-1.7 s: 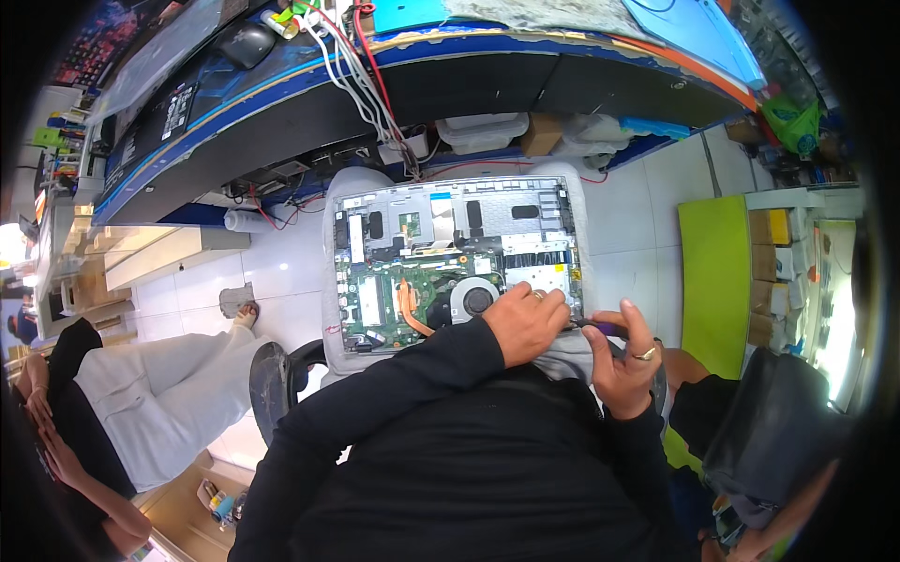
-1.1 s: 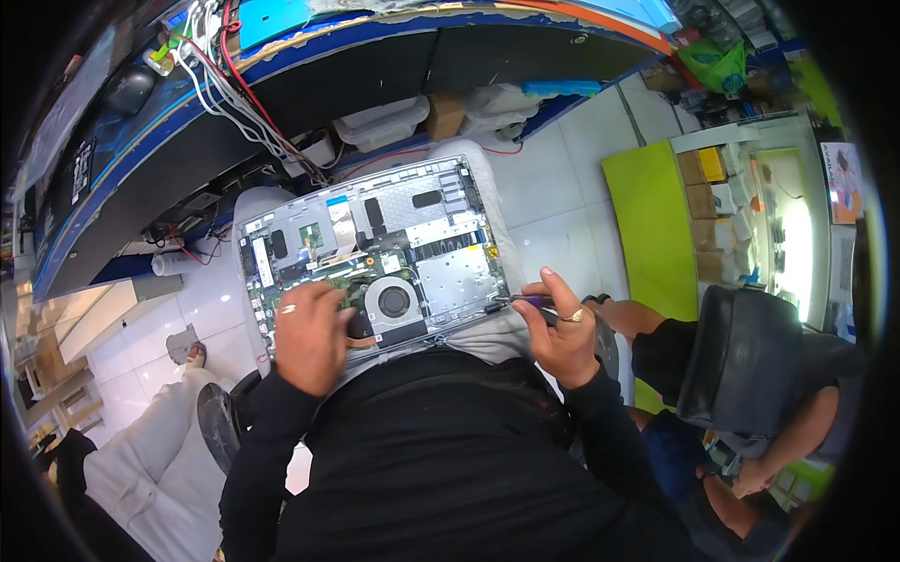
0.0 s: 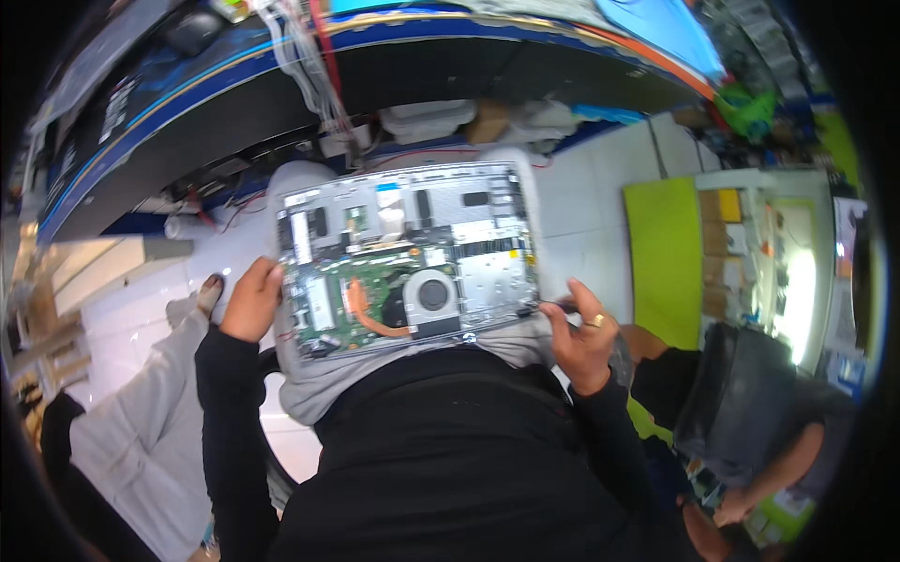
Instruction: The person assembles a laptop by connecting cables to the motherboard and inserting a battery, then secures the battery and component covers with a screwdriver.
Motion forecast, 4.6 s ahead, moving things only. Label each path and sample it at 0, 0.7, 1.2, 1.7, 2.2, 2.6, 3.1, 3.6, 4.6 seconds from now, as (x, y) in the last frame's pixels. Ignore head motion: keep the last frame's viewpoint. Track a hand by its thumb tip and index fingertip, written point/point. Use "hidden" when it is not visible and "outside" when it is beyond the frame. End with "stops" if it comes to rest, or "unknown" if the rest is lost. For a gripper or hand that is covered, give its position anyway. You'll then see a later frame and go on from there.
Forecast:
dark precision screwdriver: (560, 305) (576, 303) (572, 303) (569, 303) (562, 305) (595, 274) (582, 221) (553, 236) outside
left hand: (279, 269)/(280, 278) (288, 263)/(287, 271) (289, 263)/(285, 271) (288, 263)/(285, 271) (289, 264)/(284, 272) (291, 264)/(285, 272) (288, 270)/(285, 262) (277, 244)/(274, 240) (279, 242)/(271, 228)
right hand: (556, 305)/(569, 276) (572, 311)/(585, 274) (567, 307)/(580, 268) (563, 309)/(578, 275) (558, 306)/(570, 281) (587, 275)/(617, 225) (576, 231)/(577, 208) (539, 237)/(537, 233) outside

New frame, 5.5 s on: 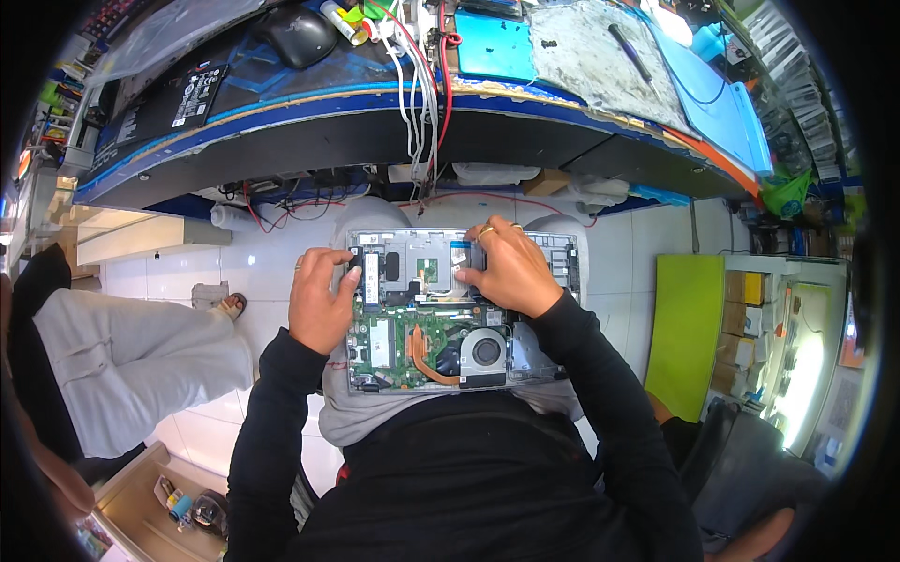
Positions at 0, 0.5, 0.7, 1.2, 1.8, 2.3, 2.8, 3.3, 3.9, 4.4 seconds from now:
black and white ribbon cable: (460, 264) (461, 265) (462, 265) (469, 290) (466, 295) (464, 295) (464, 296) (463, 297) (467, 296) (460, 296)
left hand: (352, 275)/(346, 258) (356, 274)/(350, 258) (355, 275)/(349, 259) (381, 288)/(379, 276) (438, 322)/(445, 312) (437, 319)/(444, 312) (437, 320)/(447, 312) (453, 298)/(442, 300) (454, 296)/(445, 298) (450, 287)/(441, 293)
right hand: (464, 273)/(475, 238) (465, 276)/(460, 237) (465, 270)/(462, 239) (472, 300)/(466, 284) (482, 290)/(471, 285) (480, 296)/(482, 288) (476, 298)/(478, 290) (473, 302)/(476, 295) (488, 314)/(487, 313) (464, 318)/(473, 316)

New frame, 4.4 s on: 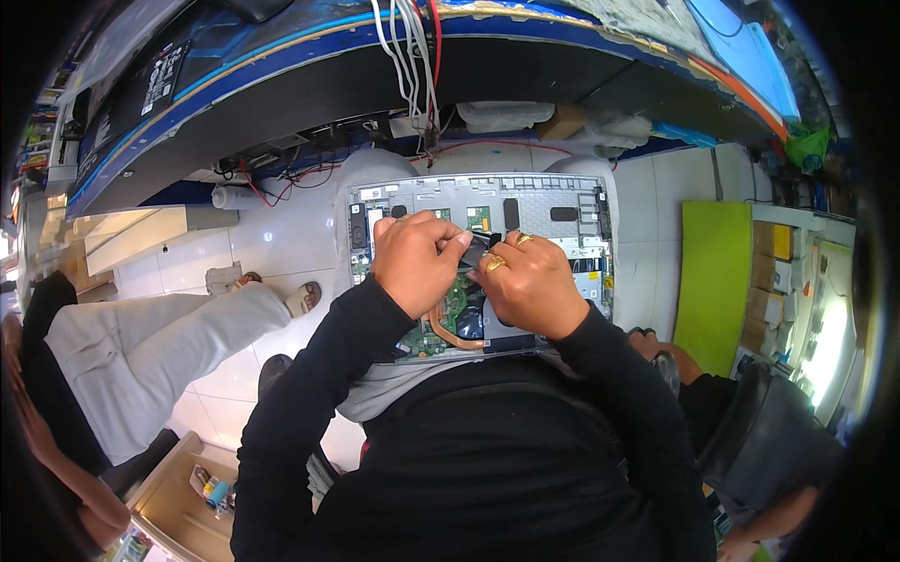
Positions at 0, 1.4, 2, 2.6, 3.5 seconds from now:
black and white ribbon cable: (477, 249) (497, 231) (495, 230) (499, 231) (475, 252)
left hand: (465, 240)/(456, 247) (469, 258)/(466, 254) (473, 257)/(468, 252) (476, 257)/(473, 251) (455, 266)/(455, 259)
right hand: (484, 274)/(493, 271) (513, 234)/(517, 218) (511, 230)/(516, 217) (512, 234)/(523, 225) (491, 252)/(494, 241)

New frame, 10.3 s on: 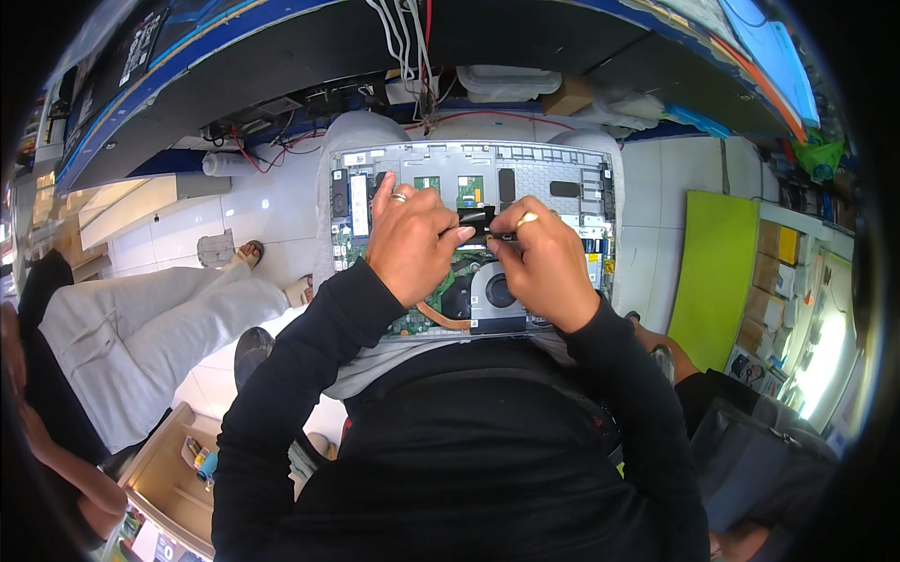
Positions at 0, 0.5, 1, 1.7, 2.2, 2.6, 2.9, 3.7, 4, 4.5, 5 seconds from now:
left hand: (462, 233)/(451, 231) (463, 233)/(452, 232) (462, 229)/(447, 226) (464, 226)/(452, 194) (464, 233)/(450, 196) (464, 234)/(450, 198) (462, 233)/(451, 197) (439, 260)/(445, 250) (435, 258)/(448, 249) (433, 260)/(449, 253) (419, 260)/(440, 248)
right hand: (498, 245)/(500, 232) (498, 259)/(491, 250) (497, 264)/(487, 251) (485, 269)/(476, 245) (476, 282)/(466, 247) (470, 283)/(462, 244) (482, 286)/(467, 247) (503, 260)/(498, 248) (503, 259)/(493, 249) (502, 258)/(492, 251) (528, 256)/(521, 239)

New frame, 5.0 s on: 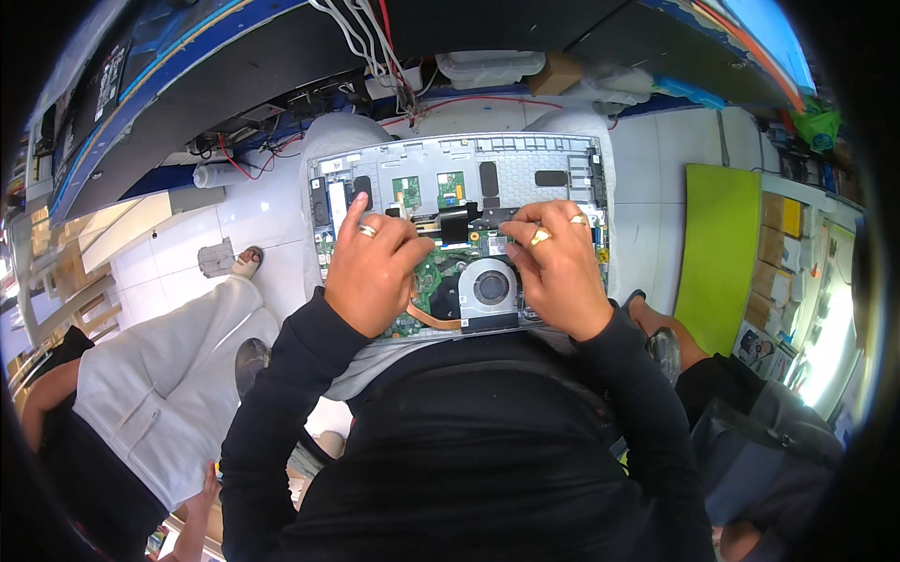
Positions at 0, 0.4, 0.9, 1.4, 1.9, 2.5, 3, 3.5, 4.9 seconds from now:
left hand: (407, 260)/(426, 247) (440, 289)/(452, 258) (472, 285)/(491, 252) (410, 278)/(422, 253) (469, 286)/(491, 254) (386, 290)/(405, 264) (363, 298)/(382, 271) (322, 270)/(321, 241) (291, 184)/(295, 177)
right hand: (517, 249)/(508, 232) (524, 258)/(503, 235) (571, 251)/(561, 228) (530, 280)/(513, 250) (532, 282)/(516, 253) (547, 307)/(526, 284) (527, 297)/(506, 273) (522, 283)/(498, 256) (623, 211)/(612, 205)

